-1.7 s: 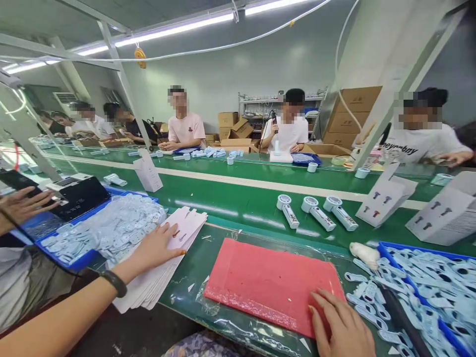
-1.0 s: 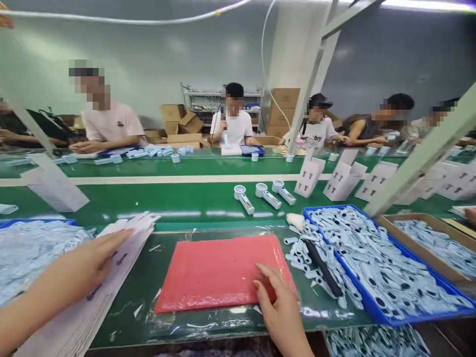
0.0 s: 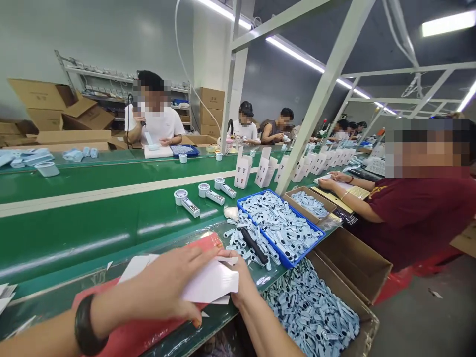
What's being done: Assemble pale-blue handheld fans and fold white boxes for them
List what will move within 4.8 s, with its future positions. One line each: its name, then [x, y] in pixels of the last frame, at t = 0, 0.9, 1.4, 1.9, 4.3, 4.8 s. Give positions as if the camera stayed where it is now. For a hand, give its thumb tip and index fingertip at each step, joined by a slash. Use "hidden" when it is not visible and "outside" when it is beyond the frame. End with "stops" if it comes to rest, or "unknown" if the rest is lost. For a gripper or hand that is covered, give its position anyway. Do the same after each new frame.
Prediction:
white printed fan box: [197, 280] [228, 249] [227, 251] [260, 285] [210, 177] [210, 177]
left hand: [201, 301]/[218, 244] [223, 257]/[216, 213] [224, 263]/[238, 234] [257, 274]/[253, 258] unknown
right hand: [213, 256]/[214, 253] [240, 254]/[255, 223] [256, 261]/[252, 226] [249, 329]/[281, 255] [171, 232]/[184, 213] unknown

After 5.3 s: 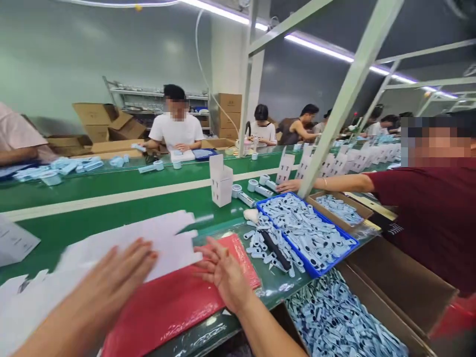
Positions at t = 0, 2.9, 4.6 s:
white printed fan box: [138, 248] [226, 243] [215, 244]
left hand: [133, 285]/[166, 263] [221, 270]/[219, 241] [181, 227]/[207, 205]
right hand: [219, 250]/[202, 241] [246, 271]/[266, 216] [204, 289]/[239, 225]

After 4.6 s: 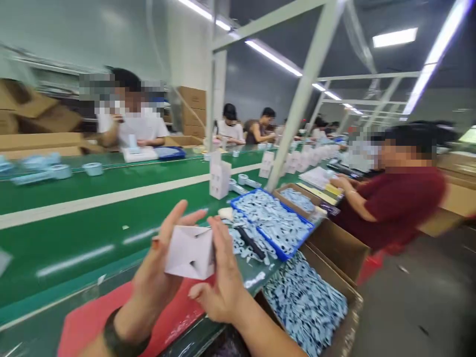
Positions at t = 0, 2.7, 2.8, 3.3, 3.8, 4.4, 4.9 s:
white printed fan box: [190, 252] [213, 176] stops
white printed fan box: hidden [153, 270] [164, 263] [167, 264] [184, 283] [196, 263] [211, 272]
left hand: [146, 240]/[177, 211] [141, 317]/[176, 292] [153, 305]/[181, 276] [161, 253]/[173, 233] [173, 296]/[183, 254] [184, 272]/[184, 237] [184, 262]/[186, 243]
right hand: [181, 304]/[215, 228] [201, 261]/[187, 254] [204, 264]/[192, 258] [197, 285]/[188, 285] [204, 252]/[201, 256] [215, 269]/[203, 248] [213, 266]/[204, 258]

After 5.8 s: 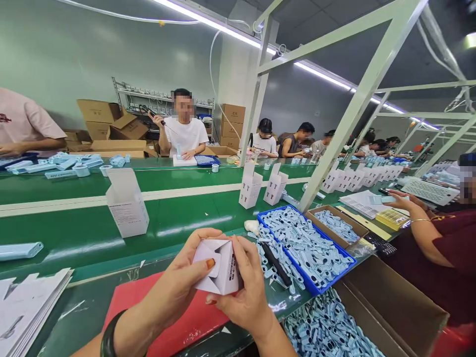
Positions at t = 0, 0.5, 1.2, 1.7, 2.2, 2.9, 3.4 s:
white printed fan box: [218, 265] [207, 264] [216, 205] [231, 186] [239, 189] stops
white printed fan box: hidden hidden hidden hidden outside [71, 342] [219, 303]
left hand: [215, 258]/[217, 236] [196, 249]/[207, 224] [202, 216]/[196, 207] unknown
right hand: [208, 305]/[236, 238] [201, 305]/[227, 240] [207, 218]/[211, 210] [226, 200]/[237, 196] [179, 250]/[184, 246] [162, 300]/[169, 276] [235, 280]/[236, 269]

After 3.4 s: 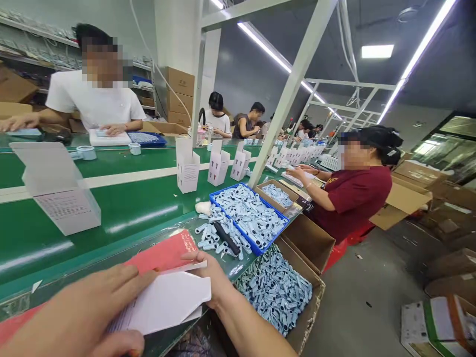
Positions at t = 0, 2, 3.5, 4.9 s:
white printed fan box: [160, 300] [179, 249] [144, 215] [194, 170]
left hand: [146, 320]/[158, 272] [94, 289]/[133, 260] [109, 218]/[116, 200] unknown
right hand: [180, 270]/[183, 259] [143, 317]/[194, 223] [147, 279]/[169, 239] outside

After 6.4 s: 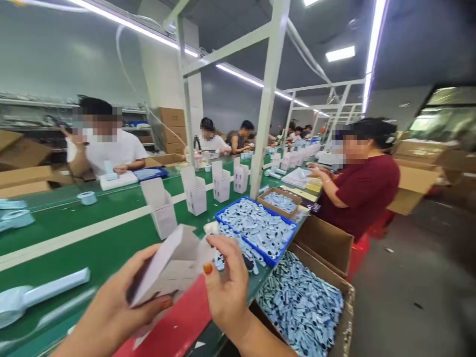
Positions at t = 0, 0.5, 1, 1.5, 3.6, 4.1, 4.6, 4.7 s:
white printed fan box: [170, 270] [186, 284] [203, 282] [110, 319] [113, 259] [150, 209] [144, 217] [144, 217]
left hand: [172, 286]/[164, 251] [175, 297]/[169, 258] [187, 296]/[196, 269] [120, 303]/[139, 286] [98, 255]/[69, 247] unknown
right hand: [202, 268]/[203, 242] [211, 283]/[194, 288] [196, 278]/[192, 281] [160, 331]/[184, 253] [114, 300]/[124, 270] [150, 228]/[168, 213] [123, 276]/[136, 263] [68, 341]/[90, 318]

